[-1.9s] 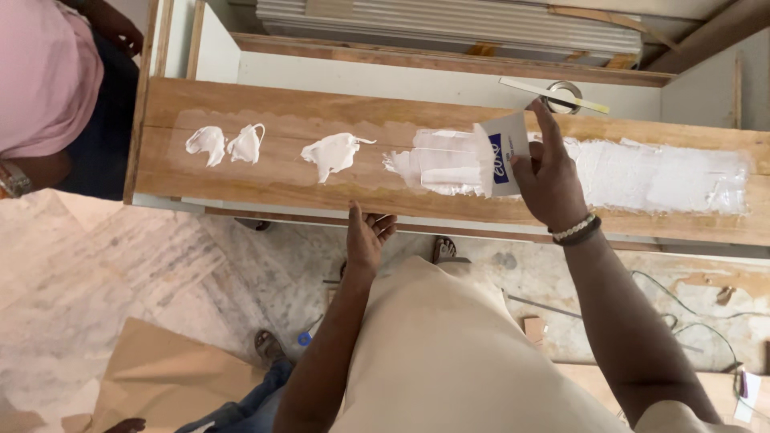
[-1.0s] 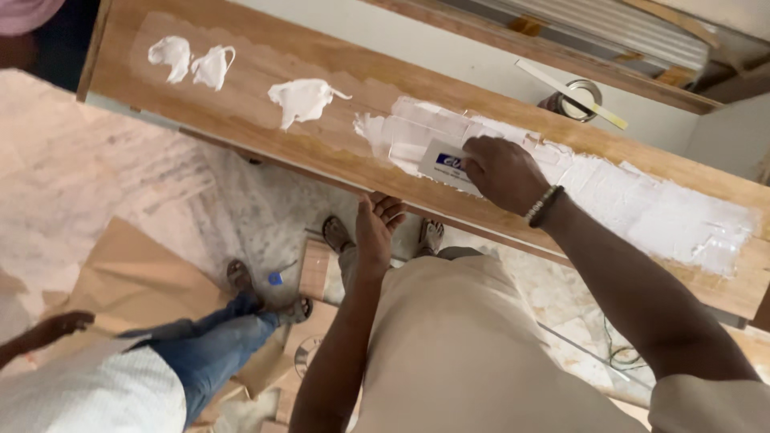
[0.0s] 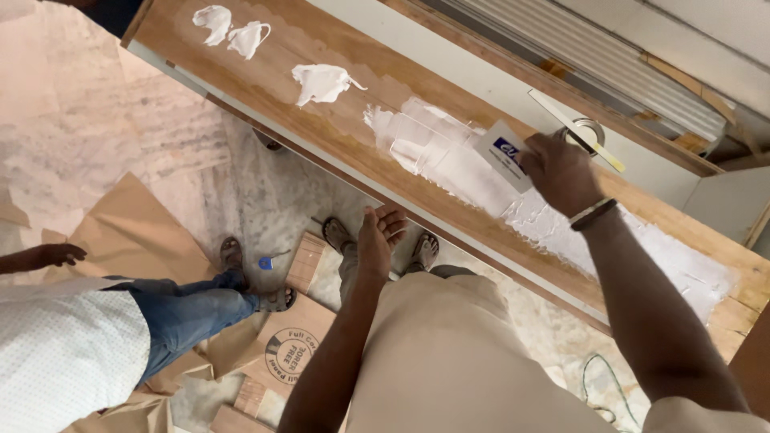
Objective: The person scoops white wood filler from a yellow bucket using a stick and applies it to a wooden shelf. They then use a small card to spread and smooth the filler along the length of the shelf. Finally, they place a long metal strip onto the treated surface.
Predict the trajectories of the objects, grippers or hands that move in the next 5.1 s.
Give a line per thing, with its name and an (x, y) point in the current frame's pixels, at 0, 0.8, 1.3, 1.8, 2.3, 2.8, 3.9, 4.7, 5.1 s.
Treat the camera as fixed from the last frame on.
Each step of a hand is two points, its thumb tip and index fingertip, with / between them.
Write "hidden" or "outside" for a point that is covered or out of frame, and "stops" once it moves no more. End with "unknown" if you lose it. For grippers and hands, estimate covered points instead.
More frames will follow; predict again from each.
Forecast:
white plastic spreader card with blue logo: (507, 155) (541, 171) (451, 129) (386, 131) (377, 104) (354, 69) (371, 115) (423, 116) (408, 100)
left hand: (365, 209)/(395, 208) (373, 210)/(401, 205) (373, 222)/(401, 214) (331, 213)/(359, 204) (306, 154)/(333, 152) (308, 155)/(340, 150) (301, 152)/(336, 147) (303, 160)/(337, 156) (306, 162)/(339, 159)
right hand: (521, 154)/(527, 151) (559, 172)/(564, 175) (462, 131)/(467, 125) (412, 122)/(395, 117) (381, 103)/(387, 91) (366, 82)/(356, 68) (389, 126)/(371, 101) (436, 127)/(419, 103) (420, 108)/(409, 85)

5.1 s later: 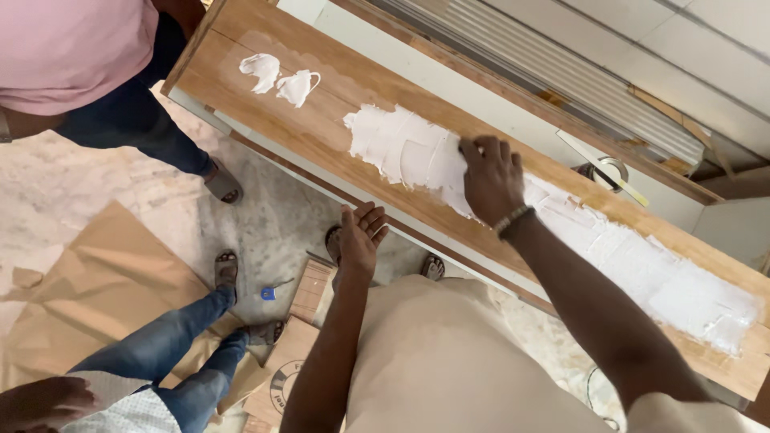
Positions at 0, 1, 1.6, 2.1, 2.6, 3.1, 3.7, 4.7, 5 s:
white plastic spreader card with blue logo: (461, 159) (456, 179) (450, 193) (498, 209) (555, 228) (395, 134) (298, 112) (269, 128) (265, 91)
left hand: (342, 209)/(373, 205) (351, 230)/(376, 222) (389, 260)/(412, 252) (369, 270)/(395, 263) (385, 268)/(407, 253) (354, 247)/(375, 232) (273, 171)/(302, 163) stops
right hand: (472, 167)/(462, 145) (476, 183)/(452, 174) (470, 195)/(447, 190) (520, 210)/(496, 204) (567, 231)/(550, 218) (409, 138)/(405, 136) (316, 137)/(296, 121) (290, 141)/(270, 117) (275, 102)/(262, 78)

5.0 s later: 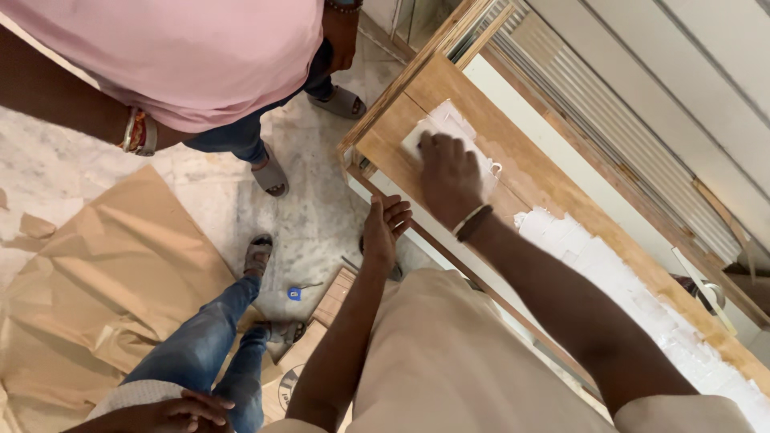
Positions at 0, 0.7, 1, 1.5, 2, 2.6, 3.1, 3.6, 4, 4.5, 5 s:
white plastic spreader card with blue logo: (421, 144) (415, 170) (454, 136) (464, 142) (471, 183) (441, 150) (430, 135) (471, 173) (501, 181) (466, 184) (451, 181)
left hand: (372, 199)/(400, 199) (372, 202)/(399, 203) (372, 207)/(399, 205) (379, 227)/(403, 225) (374, 208)/(406, 194) (368, 229)/(401, 219) (363, 233)/(396, 223) (363, 231)/(396, 225) (363, 236)/(396, 229) (365, 241)/(398, 232) (357, 251)/(390, 240)
right hand: (426, 157)/(424, 131) (433, 186)/(422, 162) (461, 151)/(456, 128) (466, 154)/(465, 135) (483, 192)/(481, 172) (447, 166)/(446, 143) (437, 144)/(434, 119) (482, 190)/(479, 161) (517, 201)/(513, 171) (479, 190)/(458, 178) (467, 177)/(442, 177)

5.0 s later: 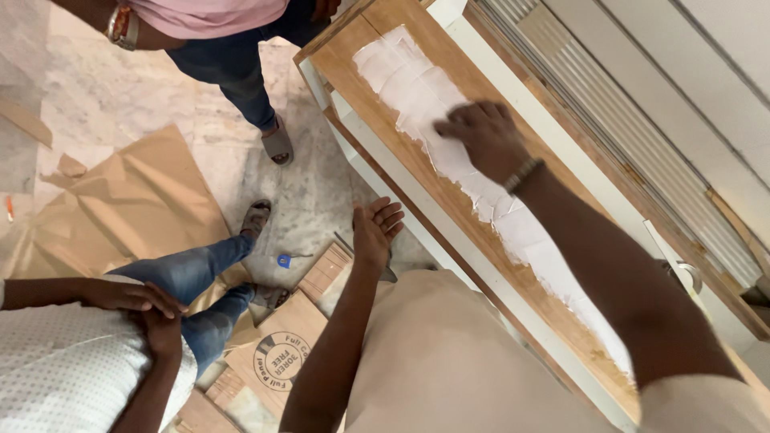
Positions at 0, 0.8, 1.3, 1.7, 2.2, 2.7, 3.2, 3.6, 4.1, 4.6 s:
white plastic spreader card with blue logo: (448, 132) (542, 224) (579, 262) (473, 136) (548, 242) (639, 397) (502, 217) (529, 270) (662, 427) (620, 356)
left hand: (355, 204)/(389, 201) (387, 209)/(418, 208) (422, 202)/(451, 203) (411, 199)/(445, 200) (421, 225)/(450, 222) (454, 268)/(488, 265) (467, 318)/(497, 316) (430, 301)/(463, 295) (495, 328)/(522, 323) (506, 345)/(533, 338)
right hand: (463, 131)/(439, 128) (561, 232)/(529, 222) (596, 270)/(568, 256) (482, 142)/(466, 137) (571, 246)/(542, 234) (655, 406)/(630, 387) (512, 213)/(492, 211) (541, 261)/(520, 265) outside/(656, 418) (635, 356)/(615, 350)

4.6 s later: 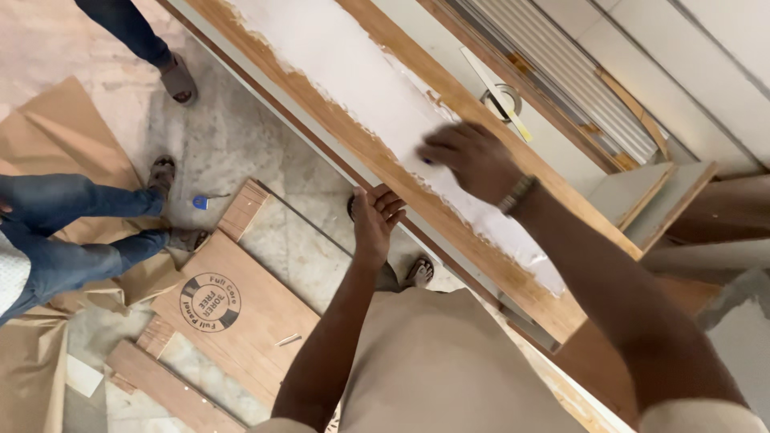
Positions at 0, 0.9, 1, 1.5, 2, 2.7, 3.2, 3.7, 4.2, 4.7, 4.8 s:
white plastic spreader card with blue logo: (431, 156) (543, 219) (530, 206) (507, 215) (458, 204) (610, 374) (631, 403) (665, 371) (658, 367) (672, 296) (657, 285)
left hand: (355, 192)/(390, 187) (374, 197)/(410, 196) (376, 205)/(410, 198) (370, 204)/(406, 201) (344, 167)/(382, 174) (377, 205)/(404, 231) (426, 275)/(458, 285) (409, 319)/(442, 314) (423, 317)/(455, 316) stops
right hand: (445, 154)/(423, 150) (549, 245)/(533, 222) (542, 219)/(529, 197) (516, 233)/(507, 208) (465, 224)/(456, 197) (606, 374)/(614, 363) (633, 409)/(630, 408) (660, 375)/(669, 379) (676, 371)/(663, 368) (684, 310)/(691, 305) (669, 300)/(677, 286)

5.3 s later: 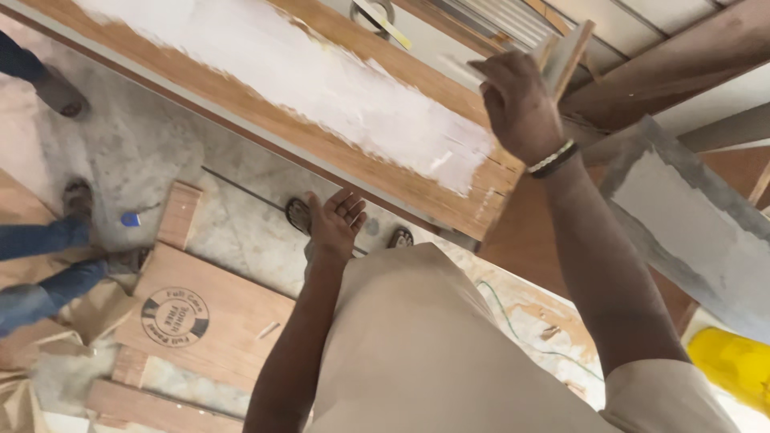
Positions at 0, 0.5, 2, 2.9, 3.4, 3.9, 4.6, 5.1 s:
white plastic spreader card with blue logo: (466, 72) outside outside outside outside outside outside outside
left hand: (309, 196)/(349, 190) (243, 138)/(288, 140) (43, 22)/(80, 12) outside/(34, 4) outside/(36, 6) outside/(43, 11) stops
right hand: (486, 82)/(473, 65) (394, 18)/outside outside outside outside outside outside outside

